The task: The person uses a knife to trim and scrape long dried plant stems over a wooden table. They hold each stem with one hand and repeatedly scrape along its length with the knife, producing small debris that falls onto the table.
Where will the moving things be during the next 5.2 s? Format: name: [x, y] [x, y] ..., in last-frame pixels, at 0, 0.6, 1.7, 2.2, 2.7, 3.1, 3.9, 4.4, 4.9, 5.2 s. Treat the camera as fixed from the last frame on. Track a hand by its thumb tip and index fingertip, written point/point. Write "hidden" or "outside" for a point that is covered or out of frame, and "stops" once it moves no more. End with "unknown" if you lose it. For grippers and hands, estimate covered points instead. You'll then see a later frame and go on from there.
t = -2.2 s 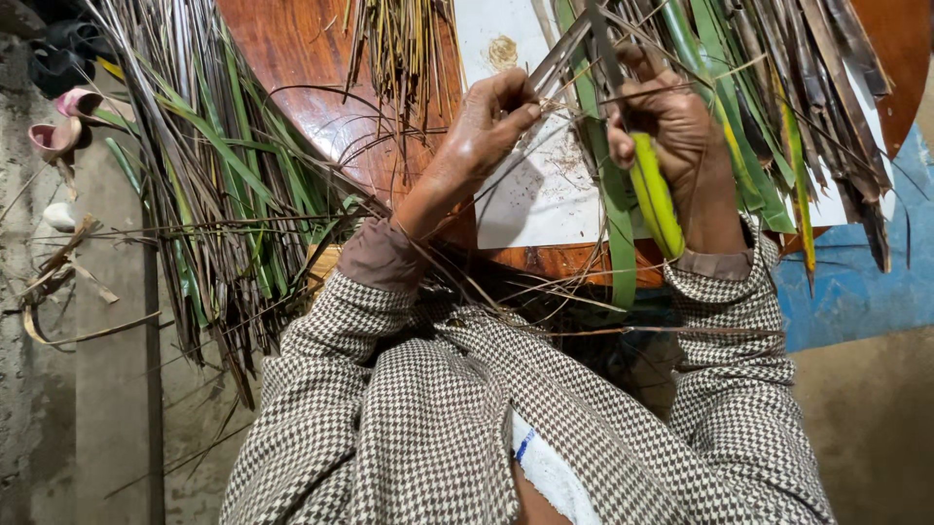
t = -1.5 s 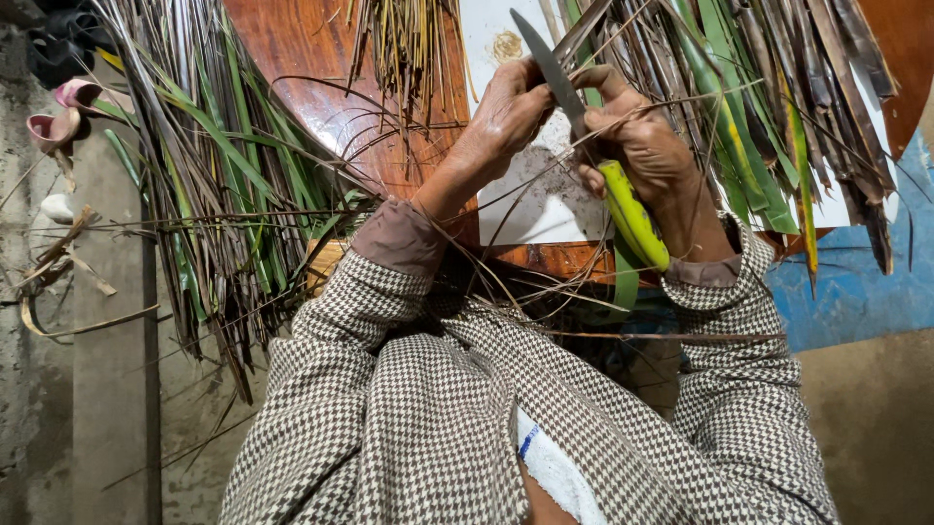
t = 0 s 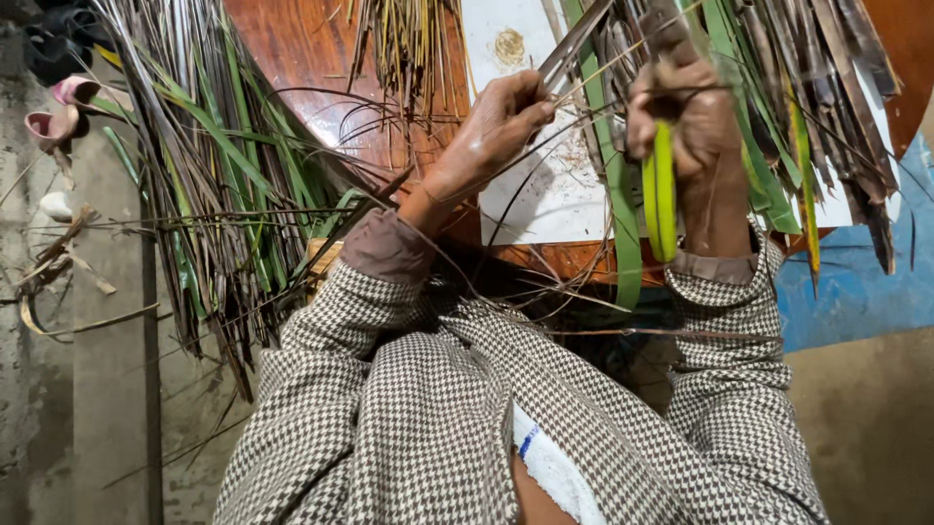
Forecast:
knife with yellow-green handle: [660, 117] [675, 119] [625, 128] [604, 143] [626, 139] [599, 153] [592, 158] [612, 143] [674, 115] [631, 133]
long thin dried stem: [552, 102] [552, 108] [552, 104] [563, 108] [558, 115] [561, 104] [569, 98] [570, 111] [547, 144] [554, 130]
left hand: [550, 103]/[550, 110] [545, 107]/[538, 120] [547, 107]/[543, 116] [559, 107]/[551, 120] [554, 112]/[548, 132] [560, 98]/[590, 81] [558, 105]/[569, 105] [566, 116]/[558, 137] [543, 149]/[528, 174] [551, 133]/[545, 155]
right hand: [652, 67]/[644, 46] [657, 68]/[665, 6] [619, 90]/[611, 52] [594, 109]/[578, 95] [625, 89]/[612, 39] [590, 122]/[574, 81] [579, 129]/[564, 87] [604, 111]/[594, 86] [674, 70]/[674, 36] [627, 92]/[616, 79]

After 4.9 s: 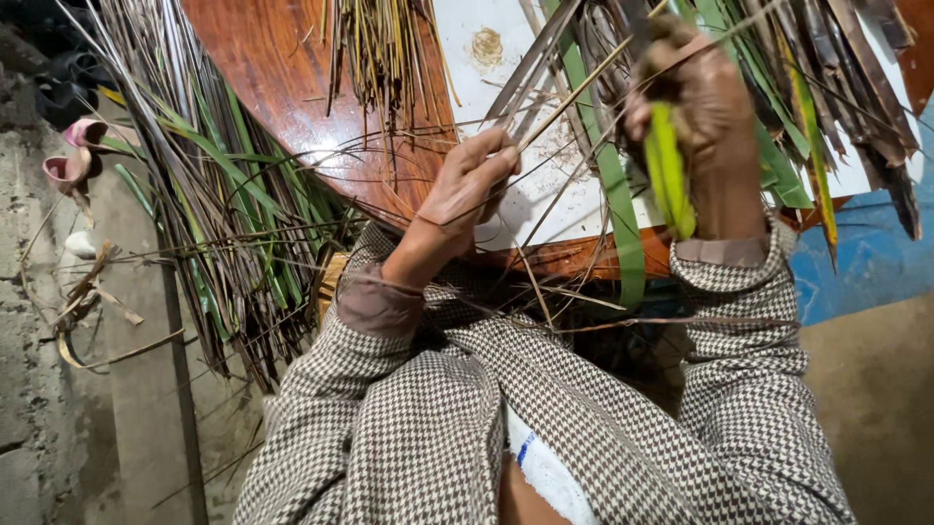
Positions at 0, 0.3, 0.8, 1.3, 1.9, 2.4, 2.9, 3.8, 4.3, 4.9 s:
knife with yellow-green handle: [655, 99] [611, 122] [572, 153] [572, 152] [570, 153] [571, 152] [571, 157] [571, 156] [568, 151] [570, 149]
long thin dried stem: [525, 143] [530, 128] [550, 93] [553, 92] [545, 87] [556, 90] [551, 93] [558, 90] stops
left hand: [517, 150]/[505, 177] [525, 133]/[522, 155] [527, 102]/[536, 92] [532, 107]/[550, 90] [531, 104]/[537, 109] [534, 109]/[555, 82] [528, 114]/[515, 138] [526, 114]/[541, 125] [536, 115]/[530, 119] [532, 116]/[552, 112]
right hand: [649, 53]/[648, 17] [602, 82]/[590, 69] [561, 129]/[542, 95] [561, 124]/[540, 87] [558, 125]/[535, 86] [556, 123]/[535, 93] [557, 135]/[529, 105] [559, 132]/[540, 106] [560, 125]/[552, 104] [564, 120]/[551, 120]

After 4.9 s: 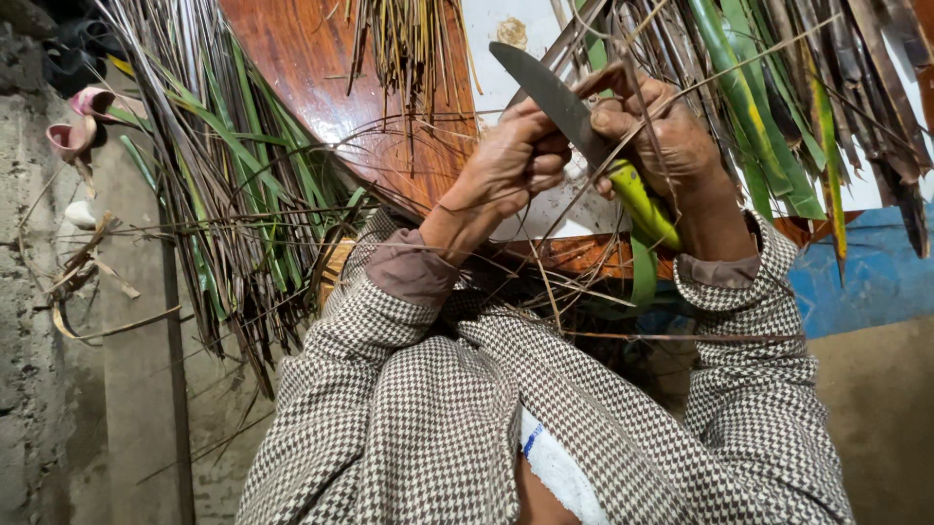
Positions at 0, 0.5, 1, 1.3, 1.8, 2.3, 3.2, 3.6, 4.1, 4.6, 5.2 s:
knife with yellow-green handle: [595, 147] [594, 149] [665, 115] [665, 119] [605, 142] [630, 133] [610, 139] [624, 131] [599, 131] [622, 120] [616, 137]
long thin dried stem: [587, 83] [592, 92] [555, 129] [555, 119] [588, 87] [558, 110] [569, 97] [566, 103] [599, 67] [637, 57] [653, 34]
left hand: [555, 113]/[577, 110] [556, 126]/[567, 125] [548, 130]/[529, 153] [552, 119]/[538, 142] [560, 110]/[574, 92] [552, 118]/[531, 141] [551, 113]/[557, 119] [552, 114]/[540, 135] [562, 108]/[563, 110] [563, 158]/[558, 160] [562, 128]/[566, 122]
right hand: [592, 118]/[578, 117] [589, 124]/[579, 106] [665, 57]/[661, 36] [648, 62]/[647, 39] [598, 107]/[583, 92] [637, 131]/[618, 73] [595, 100]/[592, 95] [615, 89]/[606, 70] [587, 98]/[562, 75] [621, 77]/[618, 75] [620, 91]/[602, 75]

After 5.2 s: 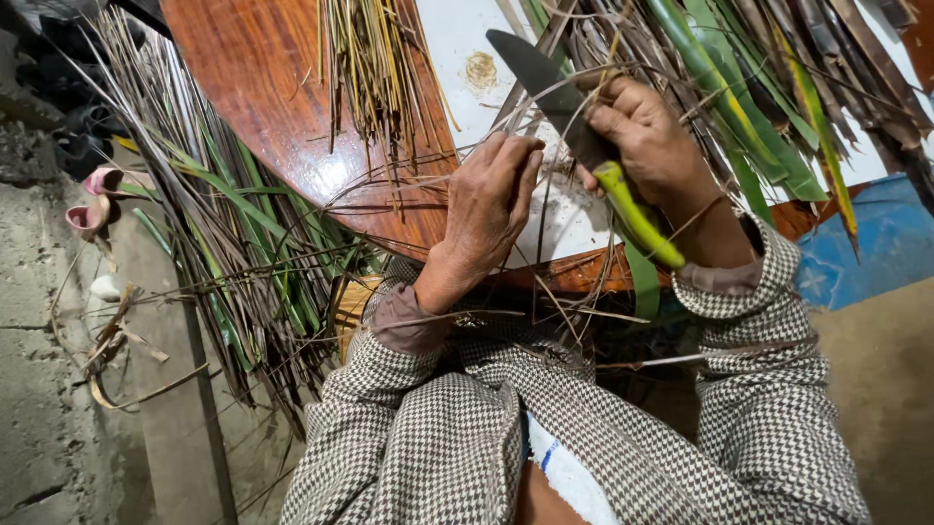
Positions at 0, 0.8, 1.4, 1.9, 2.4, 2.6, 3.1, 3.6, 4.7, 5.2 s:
knife with yellow-green handle: [594, 153] [581, 59] [590, 111] [710, 70] [588, 129] [589, 126] [619, 103] [675, 86] [681, 73] [588, 148]
long thin dried stem: [613, 51] [309, 129] [504, 96] [482, 123] [500, 132] [494, 146] [483, 163] [467, 175] [439, 207] [438, 209]
left hand: [537, 156]/[540, 149] [528, 152]/[533, 132] [478, 113]/[477, 81] [455, 133]/[472, 127] [473, 151]/[488, 151] [471, 176]/[492, 155] [470, 176]/[482, 173] [465, 180]/[471, 180] [457, 202]/[458, 207] [457, 203]/[466, 193]
right hand: [590, 109]/[570, 96] [602, 69]/[583, 21] [584, 90]/[561, 56] outside/[733, 1] [572, 88]/[553, 66] [569, 92]/[586, 121] [595, 67]/[588, 47] [668, 25]/[647, 3] [672, 11]/outside [564, 101]/[554, 95]

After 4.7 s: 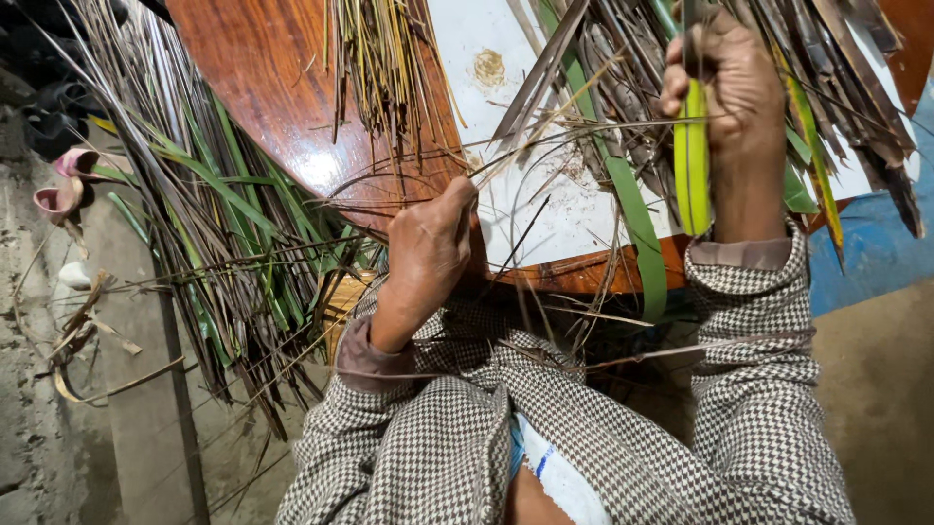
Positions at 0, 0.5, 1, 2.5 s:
knife with yellow-green handle: [692, 88] [597, 156] [671, 109] [595, 162]
long thin dried stem: [445, 209] [444, 211] [425, 237] [413, 32]
left hand: [463, 204]/[464, 209] [463, 205]/[473, 195] [457, 198]/[467, 201] [457, 64]/[462, 52]
right hand: [687, 25]/[675, 9] [576, 108]/[566, 101] [665, 41]/[645, 28] [576, 120]/[553, 98]

